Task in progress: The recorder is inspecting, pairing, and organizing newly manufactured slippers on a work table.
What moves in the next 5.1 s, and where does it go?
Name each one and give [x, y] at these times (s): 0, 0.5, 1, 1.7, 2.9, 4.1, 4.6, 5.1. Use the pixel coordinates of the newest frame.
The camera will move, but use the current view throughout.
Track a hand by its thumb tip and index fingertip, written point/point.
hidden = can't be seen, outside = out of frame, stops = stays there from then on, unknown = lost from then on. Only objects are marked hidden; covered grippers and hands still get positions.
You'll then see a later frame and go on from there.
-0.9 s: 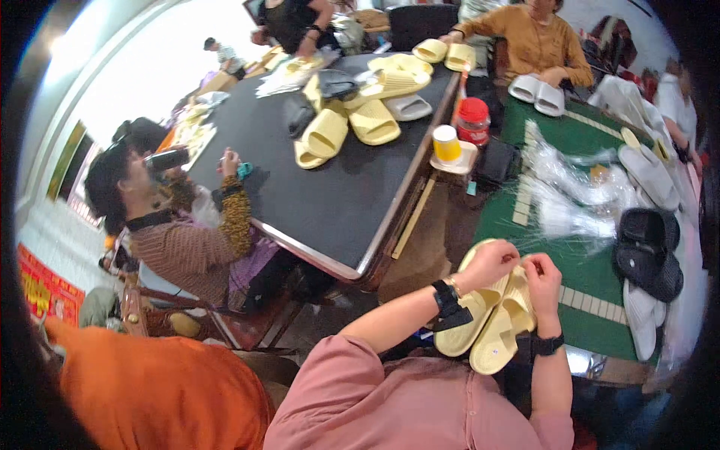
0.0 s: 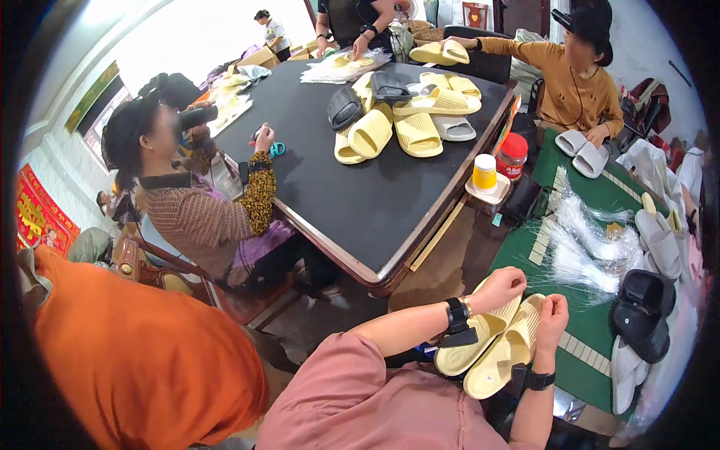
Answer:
pale yellow slipper: [472, 335] [472, 335] [472, 335] [603, 314] [640, 293] stops
pale yellow slipper: [504, 349] [504, 349] [504, 349] [634, 325] [632, 345] stops
pale yellow slipper: [370, 132] [370, 132] [371, 139] [437, 280] [472, 318] [478, 320] stops
pale yellow slipper: [348, 148] [348, 148] [346, 145] [511, 285] [511, 342] [515, 336] stops
left hand: [523, 287]/[521, 285] [384, 161]/[372, 155] [359, 156]/[360, 156] [364, 238]/[381, 228] [488, 271]/[485, 271] [523, 341]/[524, 347] [481, 308]/[485, 322] [452, 365]/[436, 375]
right hand: [548, 299]/[546, 301] [650, 363]/[652, 355] [541, 360]/[556, 346] [642, 320]/[653, 314] [518, 359]/[524, 367] [553, 320]/[573, 297] [537, 372]/[542, 366] [489, 393]/[491, 389]

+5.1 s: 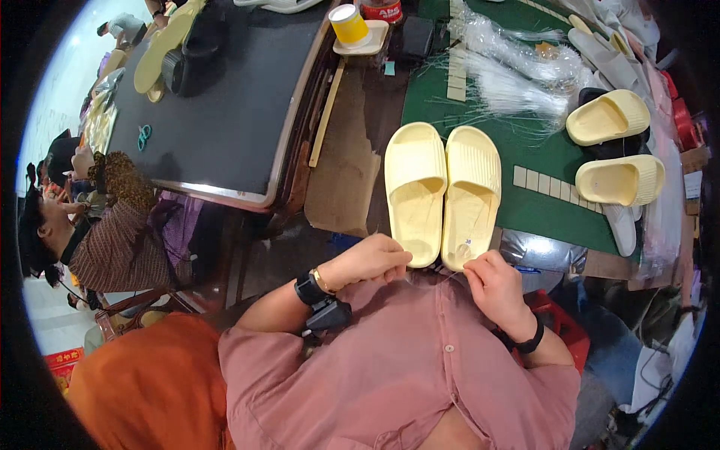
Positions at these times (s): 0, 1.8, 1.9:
left hand: [412, 256]/[400, 273] [392, 136]/[383, 139] [392, 136]/[384, 138]
right hand: [471, 273]/[471, 268] [493, 143]/[502, 148] [494, 141]/[502, 146]

